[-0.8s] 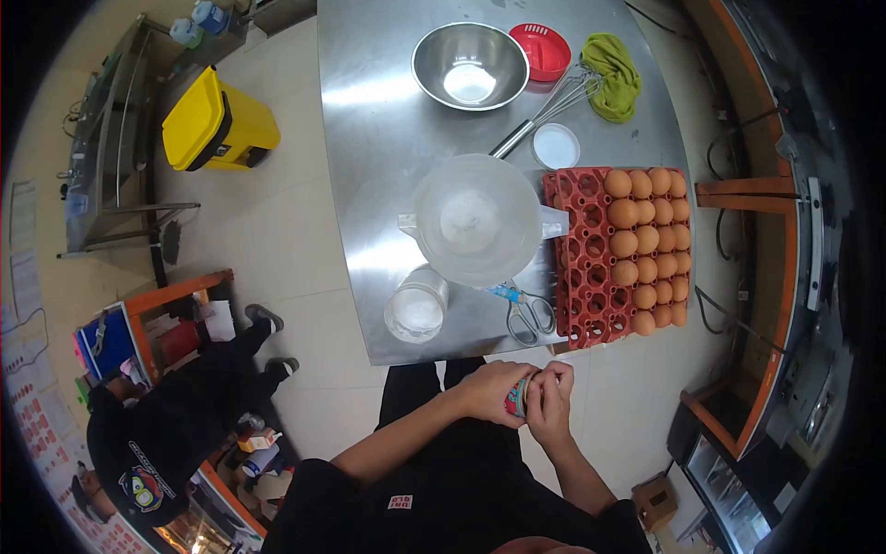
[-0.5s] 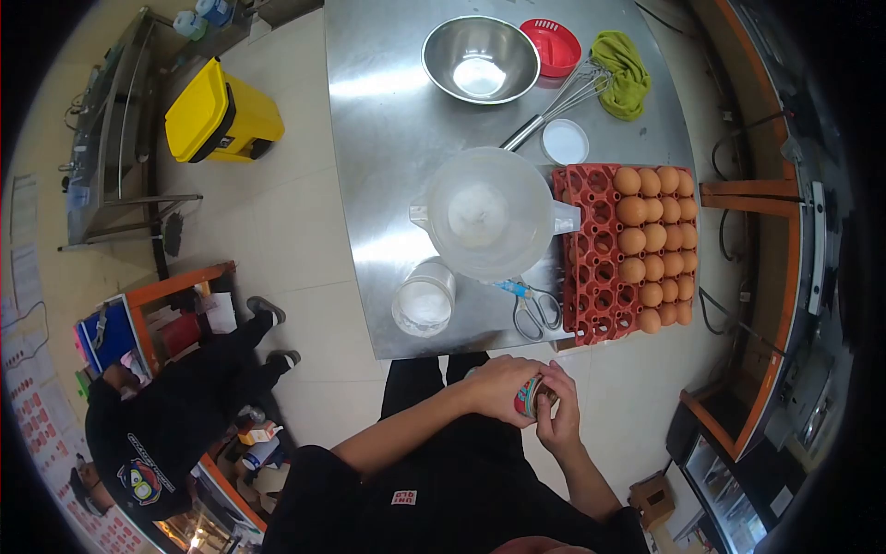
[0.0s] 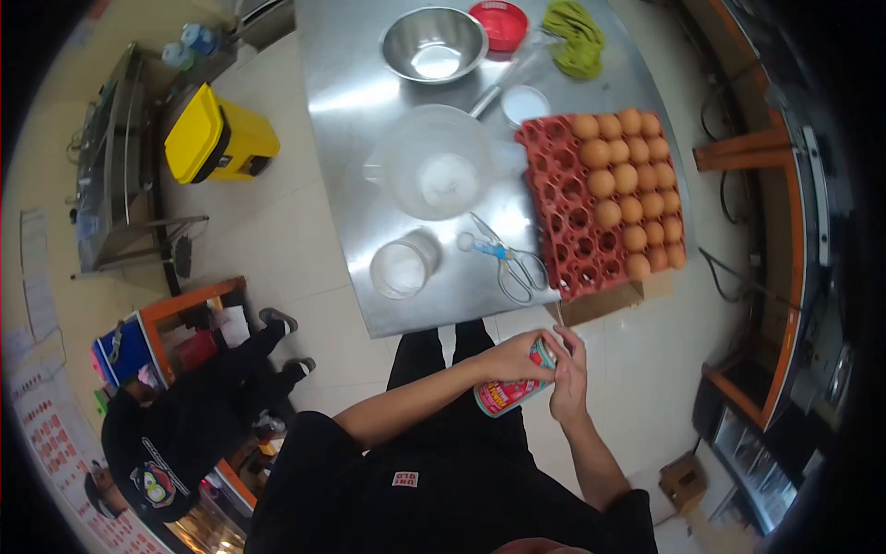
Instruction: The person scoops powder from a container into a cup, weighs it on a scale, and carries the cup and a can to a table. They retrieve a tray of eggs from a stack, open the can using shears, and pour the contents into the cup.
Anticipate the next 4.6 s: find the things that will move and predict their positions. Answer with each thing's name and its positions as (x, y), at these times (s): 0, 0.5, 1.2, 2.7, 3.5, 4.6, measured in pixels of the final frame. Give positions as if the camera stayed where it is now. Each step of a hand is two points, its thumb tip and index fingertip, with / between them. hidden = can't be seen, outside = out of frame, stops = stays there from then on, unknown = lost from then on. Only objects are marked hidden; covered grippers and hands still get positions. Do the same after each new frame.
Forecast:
red and teal baking powder can: (514, 384) (574, 404) hidden hidden hidden hidden
clear jar of white powder: (404, 266) (404, 266) (404, 266) (376, 270) (604, 424) (734, 469)
round white jar lid: (526, 105) hidden hidden hidden (620, 443) (742, 474)
blue-handled measuring spoon: (486, 248) (486, 248) (486, 248) (410, 266) hidden hidden
left hand: (554, 374)/(556, 344) (610, 369)/(602, 368) (416, 335)/(414, 329) (390, 298)/(356, 240) (583, 459)/(629, 405) (727, 480)/(740, 469)
right hand: (561, 363)/(552, 333) (592, 384)/(607, 370) (541, 320)/(542, 303) (512, 116)/(528, 85) (589, 452)/(635, 429) (747, 469)/(746, 467)

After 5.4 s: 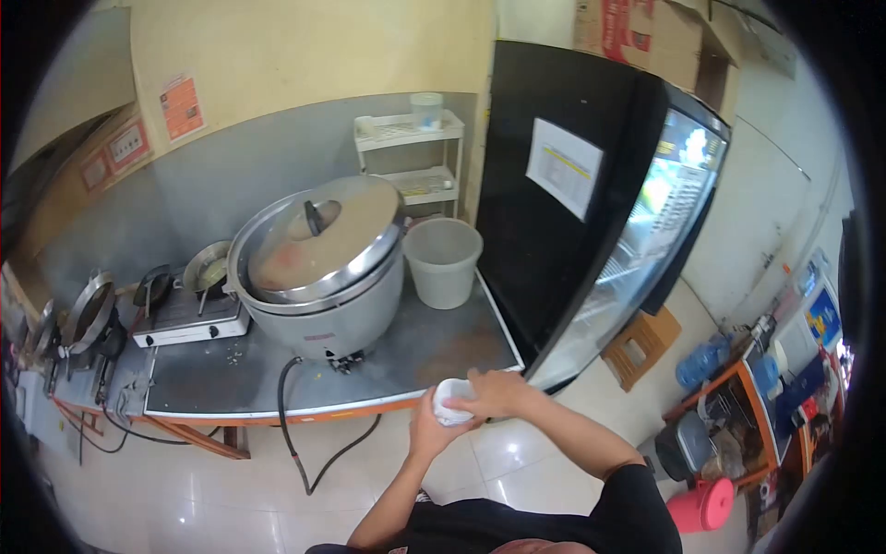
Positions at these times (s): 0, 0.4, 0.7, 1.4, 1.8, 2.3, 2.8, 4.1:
clear jar of white powder: (451, 407) (468, 331) (471, 284) (457, 244) (412, 97) hidden hidden hidden
round white jar lid: (453, 399) (470, 321) (475, 276) (461, 232) (408, 92) hidden hidden hidden
left hand: (471, 425)/(438, 388) (486, 350)/(453, 312) (485, 300)/(459, 266) (469, 261)/(435, 229) (437, 390)/(429, 380) unknown
right hand: (453, 410)/(468, 380) (464, 324)/(480, 300) (485, 279)/(503, 283) (458, 250)/(467, 216) (401, 105)/(420, 83) unknown

